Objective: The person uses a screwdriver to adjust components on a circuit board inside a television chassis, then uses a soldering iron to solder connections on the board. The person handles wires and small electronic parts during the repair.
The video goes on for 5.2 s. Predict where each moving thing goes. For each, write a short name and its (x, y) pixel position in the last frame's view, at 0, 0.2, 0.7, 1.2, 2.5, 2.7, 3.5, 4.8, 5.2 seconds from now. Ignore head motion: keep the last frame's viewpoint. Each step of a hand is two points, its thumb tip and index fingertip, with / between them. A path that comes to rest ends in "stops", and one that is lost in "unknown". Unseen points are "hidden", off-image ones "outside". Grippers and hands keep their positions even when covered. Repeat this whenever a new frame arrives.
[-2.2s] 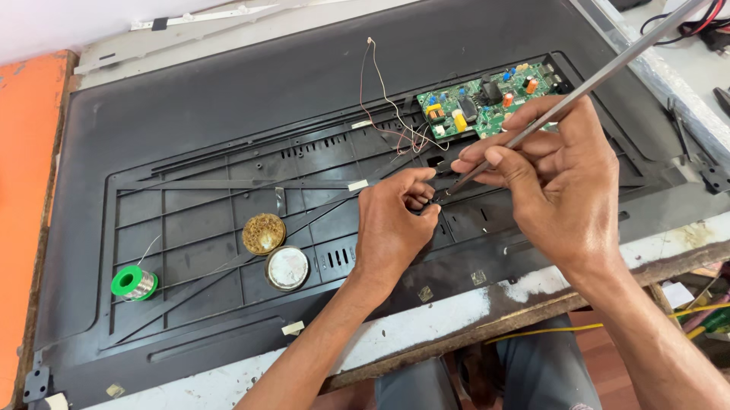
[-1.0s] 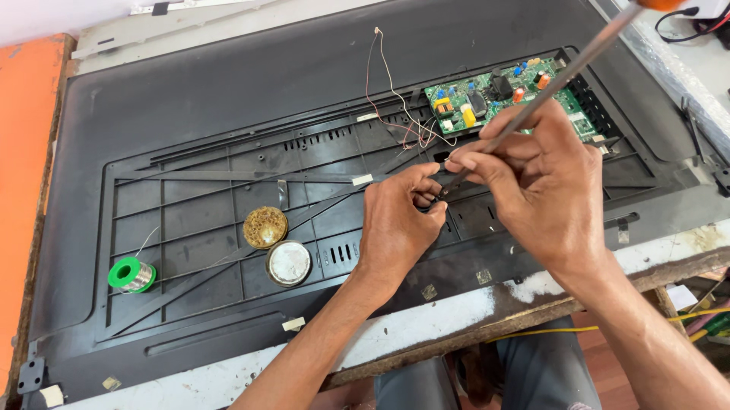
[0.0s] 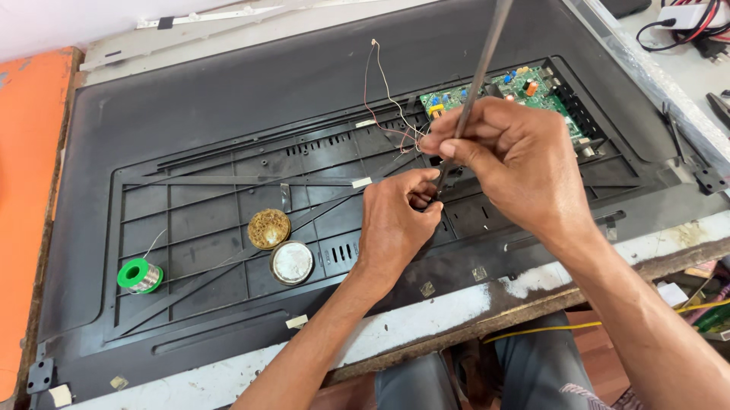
long screwdriver with red-orange handle: (479, 77) (474, 75) (485, 81) (485, 82) (476, 84) (479, 83) (351, 174) (332, 136) (386, 125)
left hand: (439, 203)/(435, 167) (439, 202)/(435, 168) (441, 202)/(436, 170) (441, 203)/(440, 173) (443, 203)/(439, 181) (439, 204)/(436, 179) (432, 212)/(421, 199) (479, 208)/(463, 186) (638, 141)/(641, 112)
right hand: (444, 141)/(439, 133) (436, 145)/(443, 130) (451, 133)/(449, 124) (447, 140)/(456, 134) (449, 155)/(433, 146) (448, 145)/(446, 135) (423, 174)/(423, 156) (398, 191)/(395, 180) (545, 268)/(523, 236)

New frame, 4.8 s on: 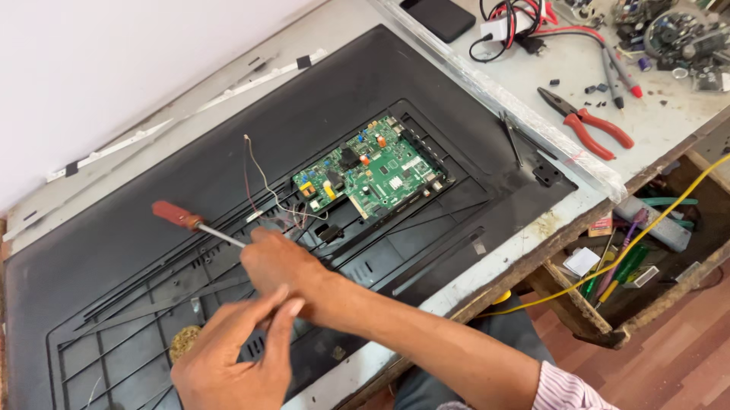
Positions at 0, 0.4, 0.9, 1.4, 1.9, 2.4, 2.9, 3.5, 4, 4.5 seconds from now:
long screwdriver with red-orange handle: (222, 236) (222, 247) (216, 259) stops
left hand: (294, 302)/(279, 286) (431, 182)/(425, 157) (438, 175)/(439, 165) (436, 170)/(435, 167) (433, 166)/(432, 164) (439, 176)/(435, 162) (441, 176)/(432, 157) (440, 175)/(433, 154) (437, 175)/(431, 157) (434, 178)/(430, 159)
right hand: (266, 281)/(266, 270) (389, 315)/(366, 292) (458, 191)/(454, 169) (458, 189)/(454, 171) (455, 192)/(449, 170) (454, 184)/(453, 170) (452, 174)/(454, 164) (454, 178)/(451, 167) (526, 147)/(520, 145) (645, 86)/(650, 94)

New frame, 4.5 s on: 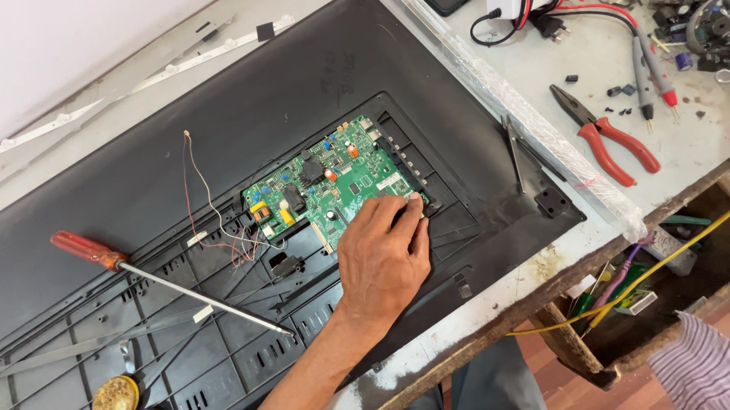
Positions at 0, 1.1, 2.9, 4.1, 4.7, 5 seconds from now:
long screwdriver with red-orange handle: (165, 284) (165, 284) (165, 284) (175, 268) (327, 166) (519, 286)
left hand: (424, 220)/(420, 197) (431, 224)/(426, 201) (255, 392)/(226, 367) (179, 390)/(166, 379) (261, 376)/(257, 354) (320, 368)/(325, 355)
right hand: (716, 97)/(719, 109) outside (492, 204)/(487, 198) (220, 343)/(200, 311) (320, 335)/(313, 266) (593, 287)/(537, 297)

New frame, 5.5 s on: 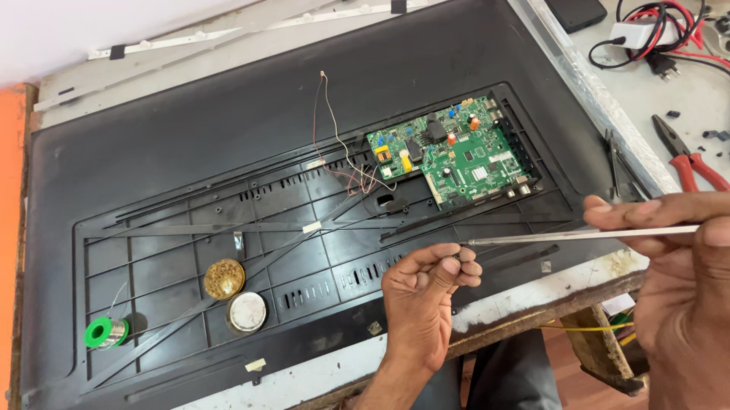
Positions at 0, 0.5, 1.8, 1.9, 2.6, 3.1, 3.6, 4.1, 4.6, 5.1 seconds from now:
long screwdriver with red-orange handle: (639, 232) (637, 232) (592, 92) (586, 86) (570, 79) (564, 74) (551, 56) (527, 44) (527, 49) (533, 47)
small dark screw: (457, 255) (463, 249) (474, 171) (472, 167) (465, 164) (465, 162) (463, 156) (466, 151) hidden hidden
left hand: (455, 260)/(457, 248) (455, 256)/(457, 244) (463, 213)/(441, 174) (460, 213)/(445, 182) (457, 210)/(447, 160) (458, 210)/(445, 160) (458, 208)/(452, 162) (459, 209)/(454, 169) stops
right hand: (723, 231)/(656, 242) (720, 236)/(656, 249) (622, 103)/(609, 104) (614, 101)/(589, 112) (593, 94)/(565, 117) (580, 93)/(556, 118) (534, 93)/(551, 77) (497, 99)/(504, 71) (498, 94)/(508, 80) (500, 107)/(499, 91)

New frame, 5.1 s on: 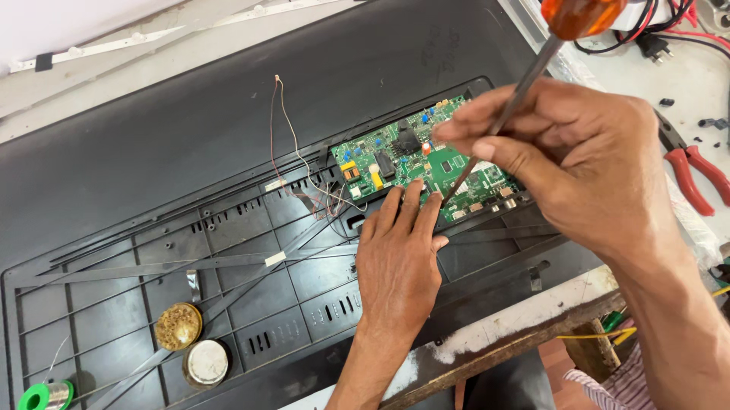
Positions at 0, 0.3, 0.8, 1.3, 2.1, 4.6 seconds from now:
long screwdriver with red-orange handle: (517, 97) (522, 103) (528, 100) (525, 95) (693, 86) (505, 128)
left hand: (444, 239)/(434, 194) (445, 238)/(433, 193) (444, 239)/(432, 192) (445, 239)/(433, 192) (450, 237)/(429, 179) (344, 201)/(288, 137)
right hand: (481, 142)/(479, 122) (482, 147)/(485, 128) (475, 137)/(477, 128) (477, 149)/(480, 137) (671, 135)/(678, 110) (480, 110)/(472, 107)

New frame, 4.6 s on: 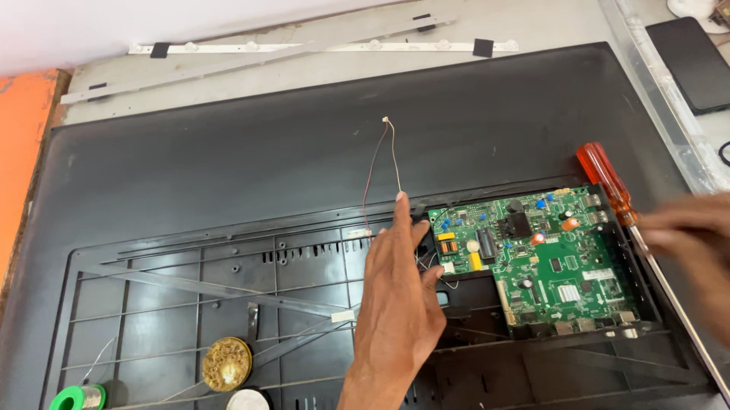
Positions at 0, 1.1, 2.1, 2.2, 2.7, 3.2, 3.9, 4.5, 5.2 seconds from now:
long screwdriver with red-orange handle: (644, 251) (644, 251) (644, 251) (644, 251) (661, 286) (657, 297) (623, 271) (503, 182) (494, 167)
left hand: (428, 278)/(392, 201) (423, 287)/(376, 206) (426, 285)/(374, 207) (424, 285)/(375, 206) (416, 253)/(413, 212) (410, 230)/(419, 208) (424, 231)/(438, 198) (443, 222)/(442, 203) (437, 217)/(436, 204)
right hand: (627, 233)/(613, 225) (424, 211)/(418, 197) (427, 207)/(422, 187) (450, 192)/(445, 173) (624, 210)/(633, 188) (628, 242)/(613, 184) outside (556, 39)/(513, 41) (547, 57)/(509, 56)

